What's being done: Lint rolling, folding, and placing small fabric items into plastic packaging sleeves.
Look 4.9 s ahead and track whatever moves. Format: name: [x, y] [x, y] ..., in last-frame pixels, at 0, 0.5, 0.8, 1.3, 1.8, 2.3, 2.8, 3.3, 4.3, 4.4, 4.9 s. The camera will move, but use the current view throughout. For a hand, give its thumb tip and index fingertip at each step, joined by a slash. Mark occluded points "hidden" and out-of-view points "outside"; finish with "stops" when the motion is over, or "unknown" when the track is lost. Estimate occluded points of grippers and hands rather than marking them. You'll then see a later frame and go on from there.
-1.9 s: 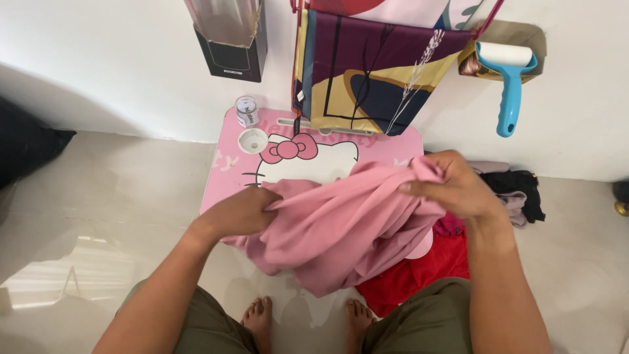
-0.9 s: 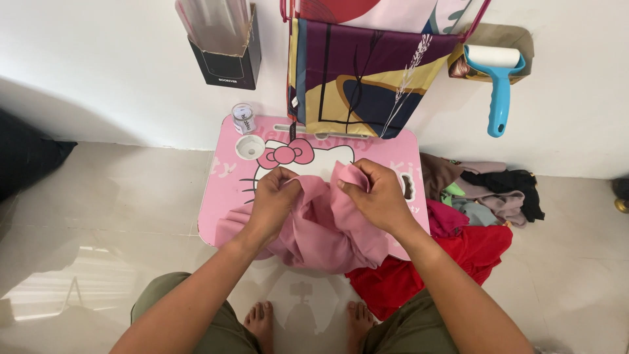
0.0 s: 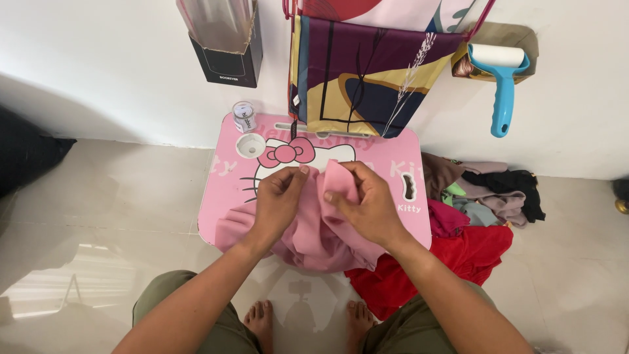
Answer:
pink cloth: [314, 221] [317, 224] [319, 226] [317, 223] [321, 226] [322, 226] [323, 225] [319, 225] [278, 249] [287, 251] [246, 225]
left hand: [304, 170]/[315, 176] [325, 184]/[327, 183] [324, 187]/[325, 184] [308, 176]/[314, 173] [326, 195]/[335, 186] [318, 193]/[327, 186] [331, 197]/[335, 190] [282, 241]/[291, 233] [294, 206]/[307, 203] [299, 206]/[312, 205] [144, 137]/[144, 122]
right hand: [326, 198]/[331, 169] [338, 184]/[335, 171] [336, 191]/[334, 159] [346, 189]/[338, 183] [331, 194]/[337, 198] [333, 196]/[333, 192] [335, 192]/[333, 190] [332, 261]/[324, 238] [322, 236]/[325, 211] [318, 228]/[329, 208] [327, 261]/[315, 250]

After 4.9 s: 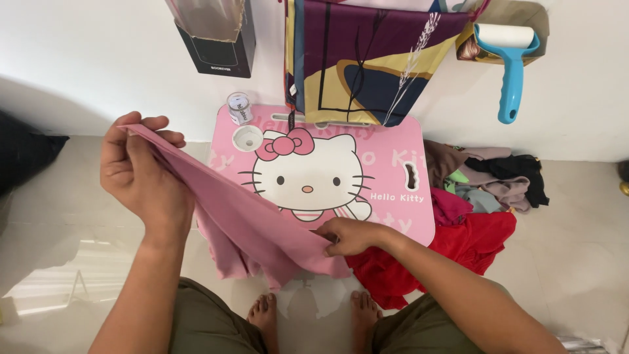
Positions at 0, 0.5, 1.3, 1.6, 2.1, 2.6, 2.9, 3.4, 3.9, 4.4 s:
pink cloth: [248, 220] [247, 195] [298, 190] [309, 209] [318, 226] [316, 230] [317, 230] [320, 228] stops
left hand: [137, 133]/[136, 118] [61, 127]/[67, 116] [175, 125]/[180, 118] [271, 158]/[277, 154] [323, 185]/[324, 173] [326, 188]/[323, 166] [326, 189]/[322, 171] [332, 192]/[323, 168] [329, 187]/[323, 164] [331, 188]/[327, 174]
right hand: [331, 254]/[318, 243] [371, 181]/[374, 181] [458, 155]/[454, 148] [413, 162]/[409, 151] [323, 176]/[320, 168] [325, 181]/[325, 176] [328, 180]/[328, 172] [331, 174]/[329, 169] [338, 171]/[335, 161] [336, 170]/[337, 167]

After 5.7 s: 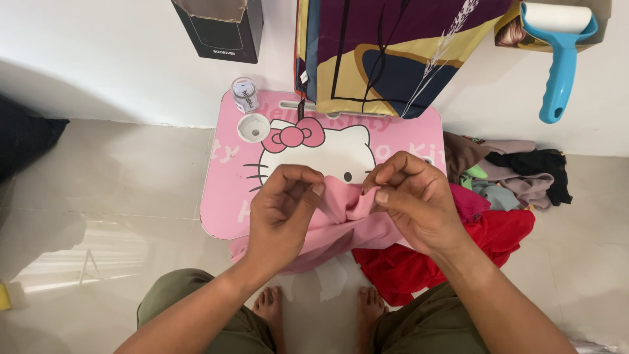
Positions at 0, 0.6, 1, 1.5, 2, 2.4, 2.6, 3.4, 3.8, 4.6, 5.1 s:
pink cloth: [330, 224] [334, 226] [338, 214] [346, 221] [342, 224] [344, 229] [354, 230] [368, 215] [375, 251] [395, 197] [358, 218]
left hand: [320, 187]/[323, 180] [361, 222]/[359, 205] [328, 201]/[334, 191] [347, 221]/[356, 207] [346, 208]/[345, 189] [356, 214]/[351, 203] [369, 236]/[357, 232] [310, 215]/[310, 229] [339, 282]/[329, 271] [274, 206]/[293, 186] [321, 222]/[326, 233]
right hand: [380, 193]/[385, 180] [370, 214]/[381, 197] [361, 233]/[365, 211] [349, 224]/[351, 206] [361, 207]/[365, 199] [356, 201]/[360, 194] [363, 203]/[369, 196] [420, 187]/[435, 143] [381, 250]/[384, 247] [539, 135]/[555, 145] [354, 247]/[350, 156]

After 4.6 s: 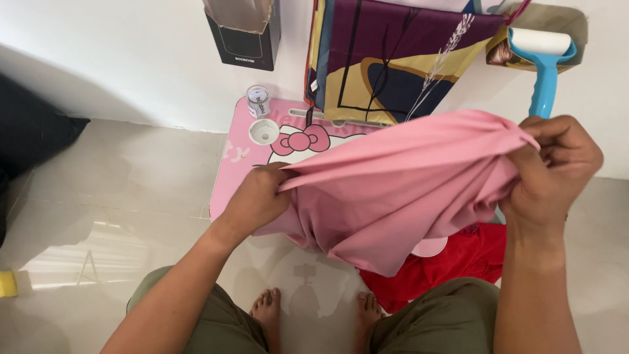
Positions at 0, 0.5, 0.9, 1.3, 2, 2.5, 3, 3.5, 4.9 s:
pink cloth: [388, 189] [355, 210] [349, 231] [382, 200] [359, 202] [344, 218] [343, 213] [342, 212] [349, 217]
left hand: [280, 195]/[298, 179] [321, 212]/[326, 222] [320, 214]/[303, 230] [300, 223]/[290, 227] [313, 203]/[318, 211] [306, 232]/[282, 227] [307, 199]/[315, 193] [308, 189]/[312, 179] [333, 197]/[344, 176]
right hand: [511, 138]/[523, 146] [350, 232]/[349, 151] [349, 207]/[351, 201] [464, 122]/[467, 118] [391, 155]/[397, 129] [344, 217]/[345, 209] [362, 197]/[360, 186] [367, 191]/[362, 179] [357, 188]/[354, 186]

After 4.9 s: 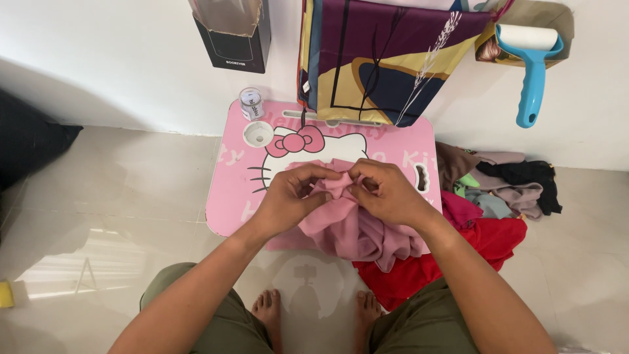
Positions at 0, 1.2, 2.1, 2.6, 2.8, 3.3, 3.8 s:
left hand: [328, 198]/[337, 177] [300, 197]/[293, 215] [340, 208]/[340, 159] [331, 203]/[322, 153] [326, 185]/[328, 164] [327, 184]/[325, 167] [323, 184]/[322, 167]
right hand: [351, 189]/[349, 186] [350, 183]/[344, 182] [358, 174]/[355, 170] [343, 205]/[338, 189] [345, 203]/[345, 198] [342, 201]/[339, 191] [350, 197]/[352, 190]

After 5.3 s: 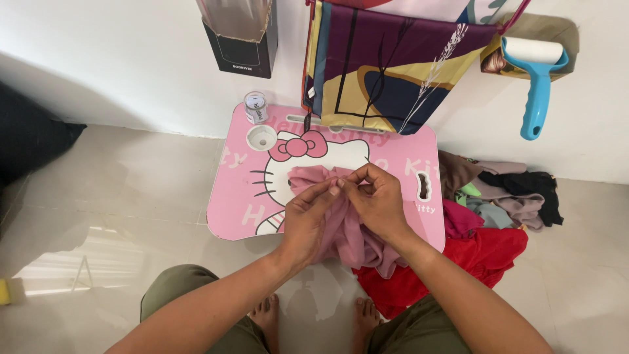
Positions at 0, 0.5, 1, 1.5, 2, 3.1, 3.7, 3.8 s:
left hand: [338, 190]/[336, 177] [317, 181]/[315, 168] [325, 188]/[323, 175] [332, 193]/[331, 181] [339, 193]/[340, 184] [322, 181]/[324, 173] [321, 179]/[328, 175] [325, 190]/[329, 171]
right hand: [339, 181]/[345, 182] [377, 178]/[380, 146] [361, 184]/[367, 162] [336, 201]/[341, 177] [343, 192]/[346, 185] [362, 185]/[353, 178] [332, 193]/[334, 185] [338, 190]/[335, 187]

